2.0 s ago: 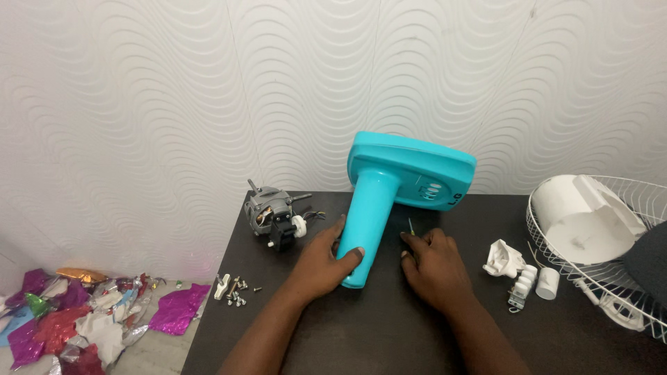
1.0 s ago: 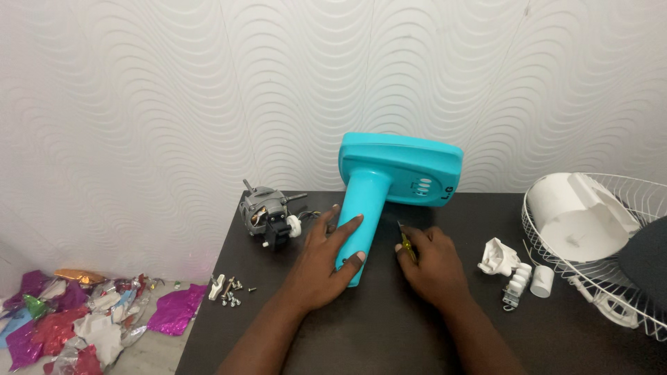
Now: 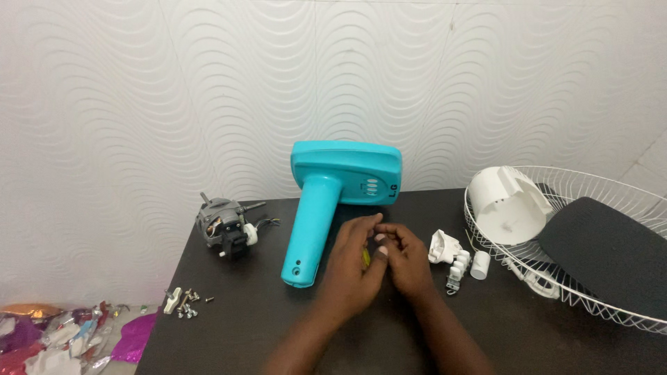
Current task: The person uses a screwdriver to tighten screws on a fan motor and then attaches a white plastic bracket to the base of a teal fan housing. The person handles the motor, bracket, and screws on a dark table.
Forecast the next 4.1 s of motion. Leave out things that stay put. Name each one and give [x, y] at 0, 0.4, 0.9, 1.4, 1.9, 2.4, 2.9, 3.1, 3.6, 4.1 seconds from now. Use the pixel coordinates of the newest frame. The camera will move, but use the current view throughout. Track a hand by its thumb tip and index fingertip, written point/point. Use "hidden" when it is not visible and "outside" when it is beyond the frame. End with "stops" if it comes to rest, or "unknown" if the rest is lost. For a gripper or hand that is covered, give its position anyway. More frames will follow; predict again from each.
white plastic bracket: [444, 248] [444, 248] [444, 248] [437, 241] [437, 240] [415, 232] [395, 226] [382, 223] [352, 217] [295, 223]
left hand: [381, 251]/[377, 216] [413, 226]/[408, 207] [393, 228]/[406, 220] [400, 228]/[405, 219] [395, 228]/[404, 220] [395, 229]/[399, 219] [388, 221]/[387, 213] [373, 213]/[373, 206] [339, 212]/[338, 199] [276, 216]/[286, 205]
right hand: [382, 240]/[378, 230] [413, 226]/[408, 222] [410, 224]/[407, 220] [433, 226]/[443, 221] [431, 239]/[450, 238] [423, 225]/[429, 218] [397, 227]/[401, 212] [387, 234]/[397, 212] [385, 230]/[380, 220] [357, 230]/[372, 225]

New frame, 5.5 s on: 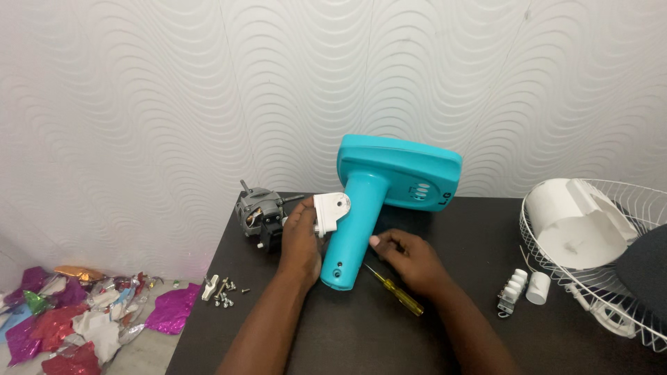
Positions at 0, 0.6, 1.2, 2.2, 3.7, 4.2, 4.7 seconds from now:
teal fan base housing: [380, 190] [383, 188] [409, 175] [444, 182] [453, 188] [452, 186] [458, 188]
white plastic bracket: [330, 211] [335, 215] [338, 216] [324, 232] [334, 235] stops
left hand: [316, 210]/[325, 199] [321, 211]/[331, 200] [324, 211]/[332, 201] [312, 230]/[318, 222] [323, 236]/[325, 226] [330, 239]/[333, 227] [327, 240]/[330, 229]
right hand: [373, 240]/[376, 250] [357, 235]/[372, 248] [378, 219]/[373, 219] [388, 213]/[388, 206] [398, 212]/[395, 198] [387, 215]/[387, 201] [388, 217]/[388, 204]

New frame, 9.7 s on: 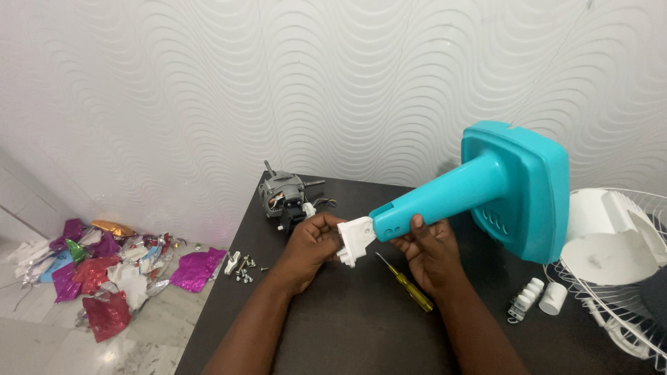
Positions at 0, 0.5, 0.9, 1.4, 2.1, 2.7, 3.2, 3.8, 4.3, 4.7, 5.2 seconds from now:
teal fan base housing: [492, 186] [492, 185] [490, 184] [489, 183] [480, 182] stops
left hand: [346, 237]/[347, 226] [348, 239]/[351, 229] [348, 236]/[349, 226] [346, 232]/[348, 222] [351, 238]/[354, 227] [354, 241]/[355, 232] [352, 233]/[355, 226] [356, 236]/[359, 221] [354, 238]/[357, 223] [358, 238]/[360, 220] [356, 238]/[361, 226]
right hand: [415, 215]/[414, 204] [416, 214]/[413, 203] [414, 213]/[413, 202] [414, 214]/[412, 203] [400, 211]/[412, 206] [401, 212]/[406, 204] [397, 211]/[404, 205] [397, 209]/[406, 205] [395, 210]/[406, 205] [393, 217]/[409, 203] [391, 217]/[408, 204]

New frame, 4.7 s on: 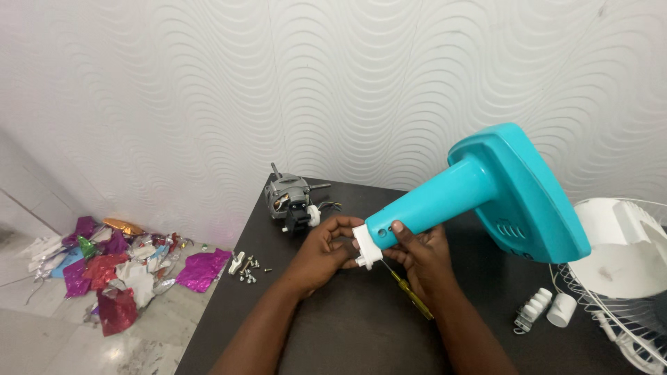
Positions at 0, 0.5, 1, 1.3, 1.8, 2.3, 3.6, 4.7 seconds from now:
left hand: [360, 243]/[363, 225] [358, 243]/[363, 230] [357, 243]/[362, 231] [359, 241]/[367, 221] [358, 240]/[365, 221] [357, 240]/[364, 219] [287, 255]/[291, 238] [243, 279]/[257, 255]

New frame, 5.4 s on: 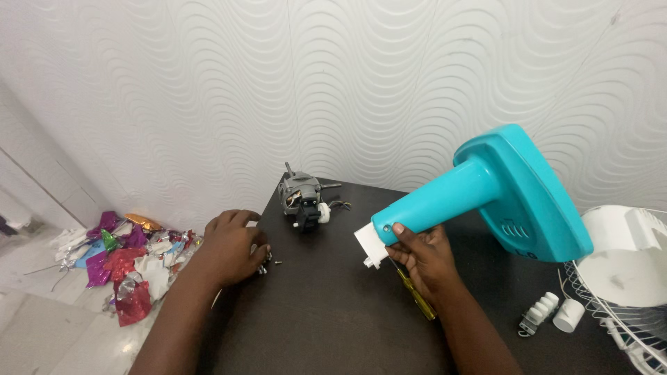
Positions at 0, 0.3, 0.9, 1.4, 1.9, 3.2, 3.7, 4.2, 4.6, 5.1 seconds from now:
teal fan base housing: [489, 191] [488, 191] [490, 191] [492, 189] [493, 192] [491, 190] [491, 191] [490, 191] [491, 192] [503, 200]
left hand: [264, 252]/[264, 243] [267, 250]/[263, 245] [281, 231]/[271, 233] [353, 234]/[351, 230] [359, 222]/[361, 224] [356, 229]/[355, 224] [353, 226]/[352, 223] stops

